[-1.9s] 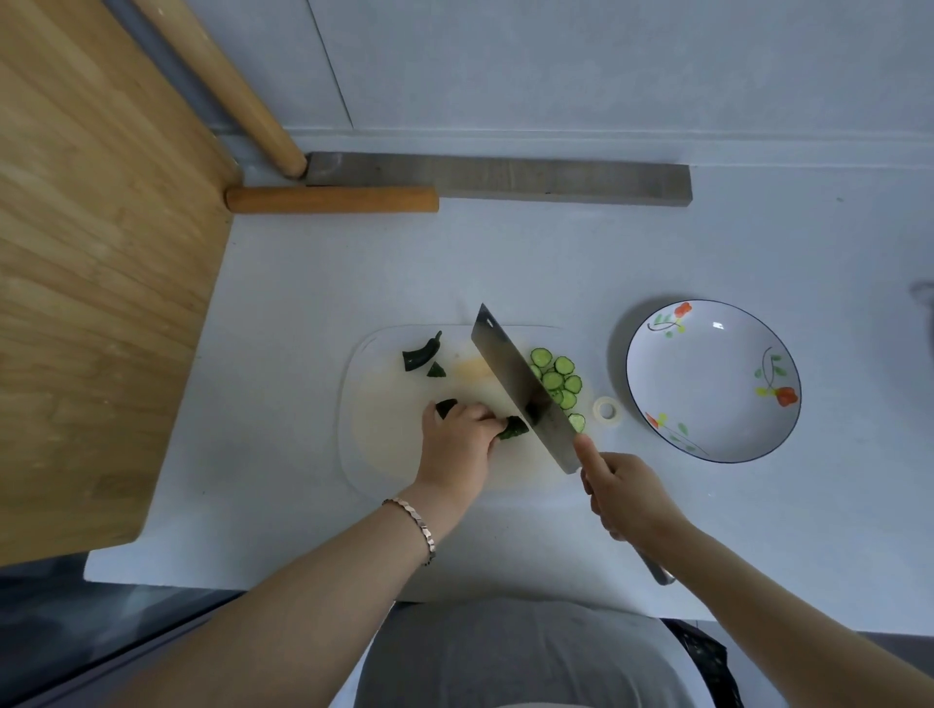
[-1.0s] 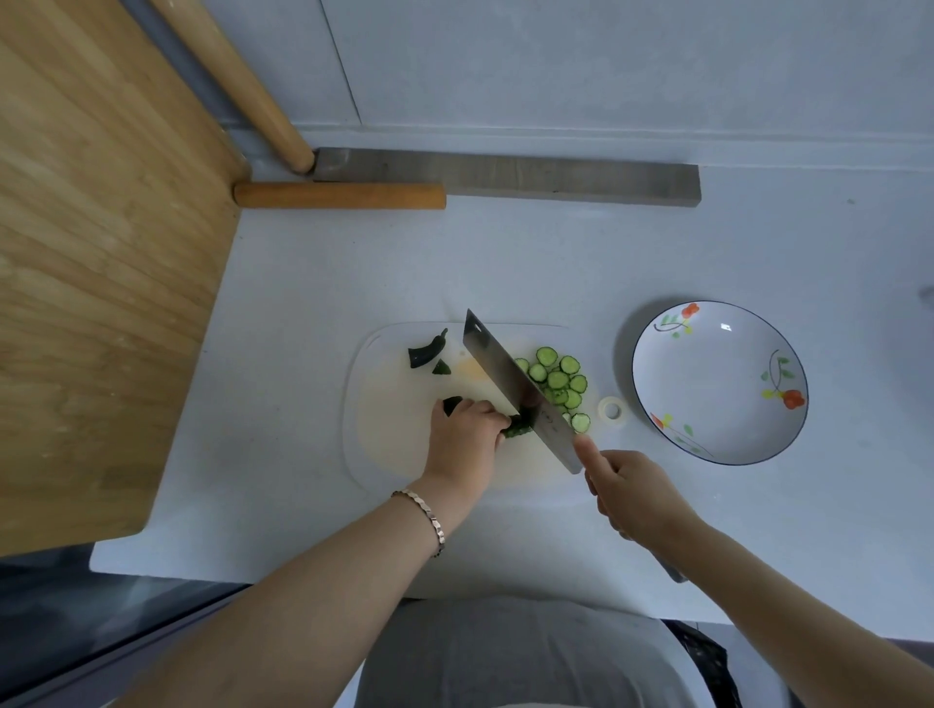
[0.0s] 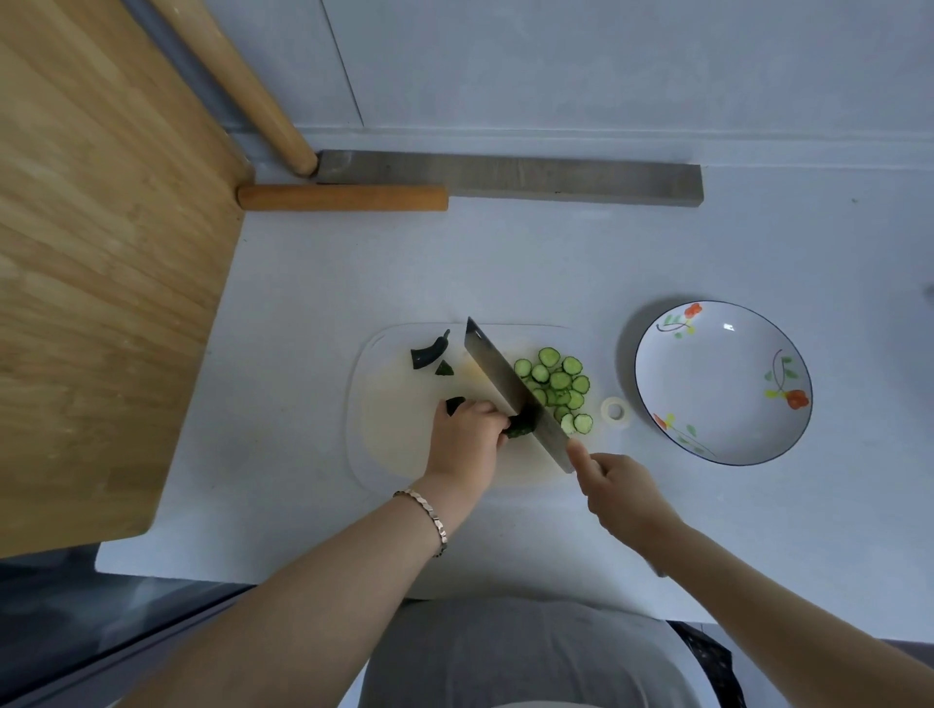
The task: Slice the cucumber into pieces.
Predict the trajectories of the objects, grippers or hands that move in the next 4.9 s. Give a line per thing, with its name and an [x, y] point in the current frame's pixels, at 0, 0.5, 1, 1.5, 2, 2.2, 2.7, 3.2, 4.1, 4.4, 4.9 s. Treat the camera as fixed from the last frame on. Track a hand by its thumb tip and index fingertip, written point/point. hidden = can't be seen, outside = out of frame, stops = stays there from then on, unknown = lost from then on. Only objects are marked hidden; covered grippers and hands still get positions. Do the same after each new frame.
steel cleaver: [521, 396] [529, 390] [521, 391] [527, 390] [539, 380] [532, 385] [523, 392] [517, 391] [517, 394] [524, 394] [524, 394]
left hand: [495, 427]/[503, 425] [485, 445]/[495, 435] [485, 437]/[493, 434] [487, 446]/[498, 441] [485, 445]/[498, 432] [488, 438]/[497, 430] [486, 445]/[492, 443] [485, 443]/[494, 439] [480, 455]/[494, 446] [479, 451]/[497, 439] [483, 447]/[495, 436]
right hand: [563, 440]/[596, 486] [577, 434]/[606, 489] [559, 438]/[585, 488] [571, 432]/[594, 486] [577, 428]/[596, 480] [580, 431]/[604, 483] [562, 438]/[585, 489] [558, 438]/[587, 487] [564, 437]/[595, 483] stops

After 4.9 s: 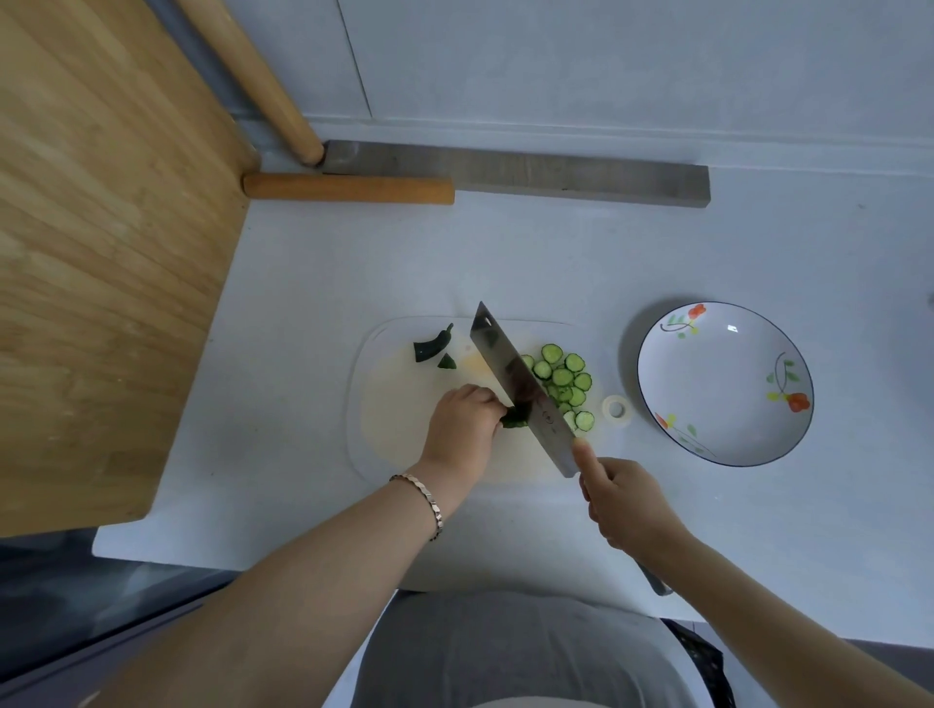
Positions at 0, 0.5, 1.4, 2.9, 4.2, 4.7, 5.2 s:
steel cleaver: [527, 390] [533, 370] [553, 419] [529, 391] [514, 389] [531, 381] [529, 382]
dark green cucumber: [501, 413] [500, 415] hidden [481, 420] [504, 427] [517, 420] [511, 418]
left hand: [483, 441]/[495, 431] [492, 413]/[493, 415] [583, 394]/[574, 334] [472, 422]/[483, 396] [490, 449]/[503, 437] [495, 457]/[508, 442] [489, 441]/[509, 424]
right hand: [569, 440]/[594, 493] [573, 417]/[592, 475] [598, 447]/[644, 449] [567, 428]/[586, 488] [551, 435]/[574, 486] [574, 424]/[596, 482] [565, 426]/[584, 479]

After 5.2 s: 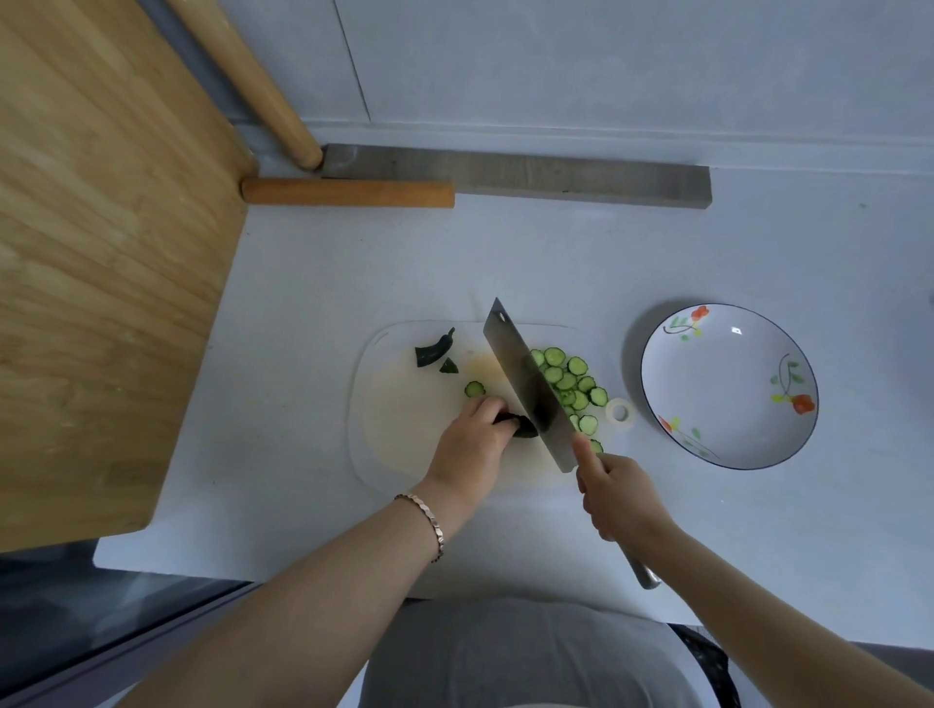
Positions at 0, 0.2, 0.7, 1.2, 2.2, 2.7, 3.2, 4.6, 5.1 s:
steel cleaver: [533, 387] [534, 384] [519, 386] [528, 385] [524, 387] [551, 366] [536, 374] [526, 381] [517, 384]
left hand: [492, 446]/[513, 429] [494, 450]/[510, 433] [496, 433]/[505, 430] [502, 438]/[504, 438] [496, 431]/[502, 425] [490, 421]/[500, 412] [493, 428]/[501, 421] [498, 422]/[504, 414] [498, 417]/[504, 414]
right hand: [570, 431]/[590, 484] [575, 432]/[592, 482] [554, 434]/[583, 486] [571, 432]/[593, 486] [565, 435]/[587, 488] [584, 417]/[592, 473] [576, 420]/[596, 480] [566, 429]/[585, 487] [548, 433]/[573, 483]

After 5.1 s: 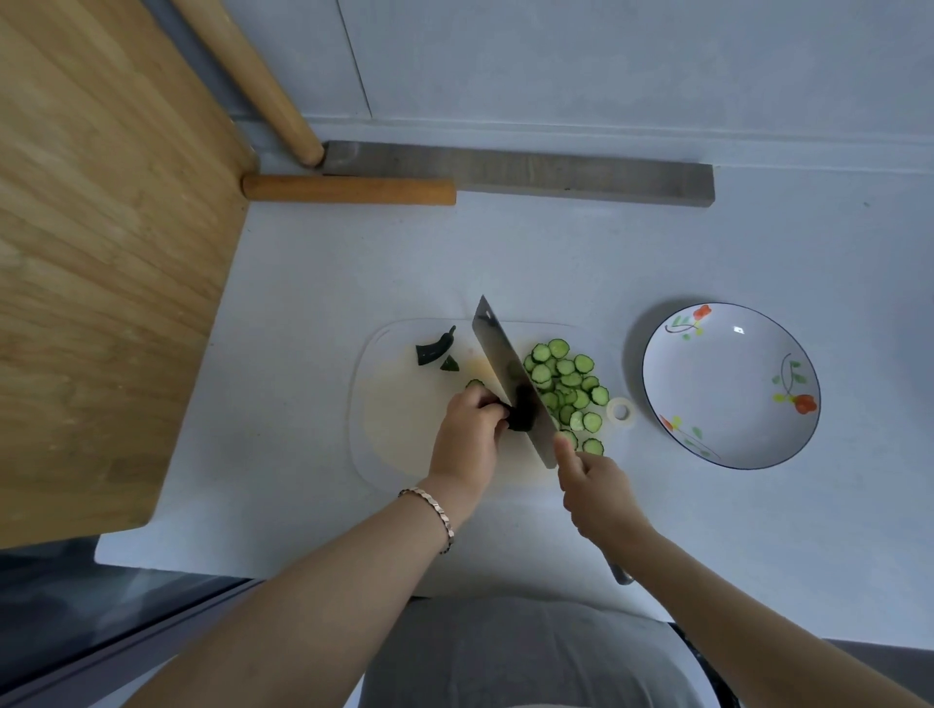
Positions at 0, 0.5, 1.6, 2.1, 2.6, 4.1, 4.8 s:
steel cleaver: [518, 382] [533, 374] [520, 381] [528, 378] [520, 381] [523, 377] [566, 414]
left hand: [499, 415]/[505, 413] [495, 413]/[498, 407] [496, 418]/[497, 407] [484, 410]/[493, 407] [488, 413]/[494, 407] [491, 416]/[498, 411] [587, 426]/[579, 358]
right hand: [549, 432]/[574, 483] [573, 422]/[596, 481] [561, 429]/[582, 484] [561, 424]/[580, 479] [560, 428]/[580, 488] [558, 424]/[577, 479] [584, 445]/[634, 447]

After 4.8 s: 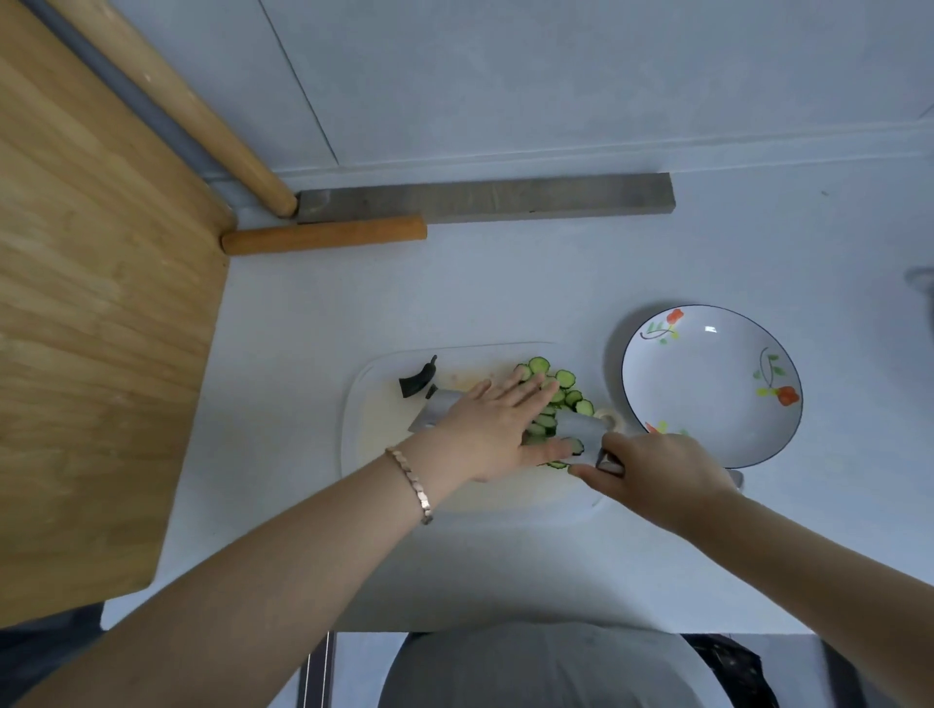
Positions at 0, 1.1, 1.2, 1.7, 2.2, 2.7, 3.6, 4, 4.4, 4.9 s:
steel cleaver: [547, 432] [557, 446] [557, 447] [551, 447] [553, 420] [526, 398] [518, 399] [533, 386] [508, 403] [514, 400]
dark green cucumber: hidden hidden hidden hidden [489, 441] [483, 446] [465, 444] [476, 425] [452, 442] [484, 441]
round cucumber slice: [462, 411] [462, 411] [462, 411] [462, 411] [462, 411] [462, 411] [468, 403] [494, 395] hidden hidden
left hand: [567, 442]/[555, 375] [602, 453]/[602, 372] [595, 446]/[596, 379] [604, 404]/[595, 348] [509, 326]/[518, 328] [476, 453]/[485, 423] [470, 452]/[465, 435] [482, 434]/[475, 416] [450, 448]/[449, 429] [471, 443]/[479, 433]
right hand: [567, 462]/[618, 458] [586, 476]/[630, 456] [582, 474]/[627, 454] [585, 467]/[620, 440] [601, 447]/[655, 469] [569, 436]/[592, 495] [551, 440]/[567, 501] [569, 429]/[588, 492] [545, 443]/[560, 501] [558, 441]/[585, 500]

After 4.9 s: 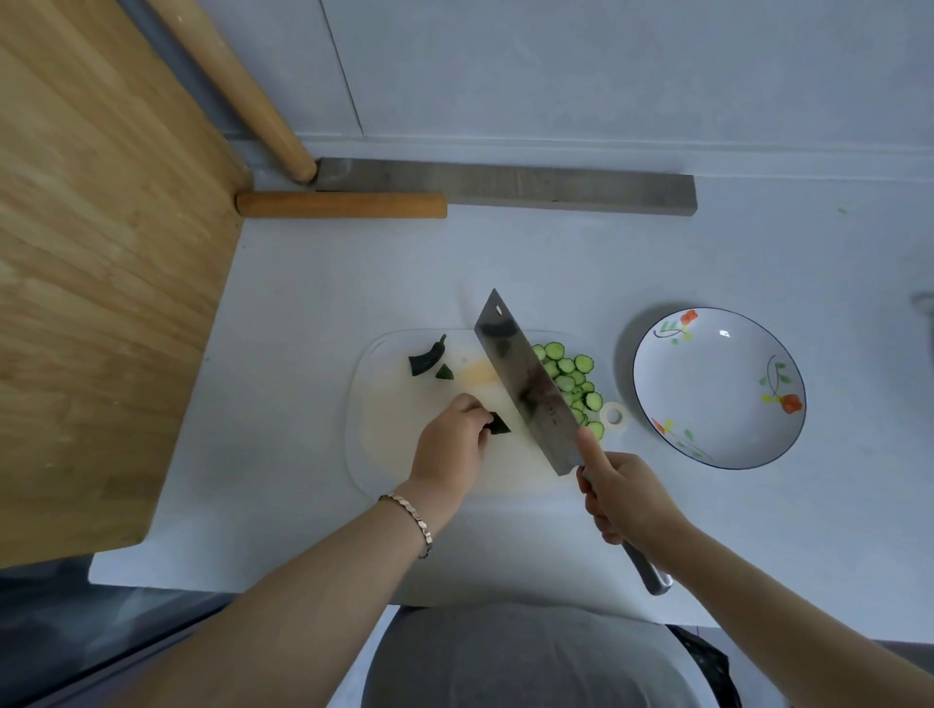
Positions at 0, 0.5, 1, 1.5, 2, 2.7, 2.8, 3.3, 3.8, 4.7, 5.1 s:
steel cleaver: [530, 384] [518, 393] [514, 397] [519, 390] [513, 394] [521, 394] [516, 397] [508, 402] [509, 397] [497, 397] [527, 386]
left hand: [479, 425]/[487, 416] [486, 443]/[491, 438] [483, 443]/[490, 439] [484, 426]/[491, 423] [486, 437]/[494, 435] [482, 433]/[492, 429] [482, 432]/[492, 428] [478, 428]/[488, 428] [480, 429]/[492, 425] [489, 423]/[495, 426] [500, 428]/[505, 430]
right hand: [571, 428]/[594, 488] [561, 436]/[585, 497] [557, 439]/[586, 496] [555, 437]/[574, 490] [556, 440]/[582, 492] [563, 441]/[588, 494] [560, 443]/[586, 496] [544, 448]/[564, 503] [550, 444]/[572, 500] [532, 441]/[557, 493] [566, 439]/[584, 493]

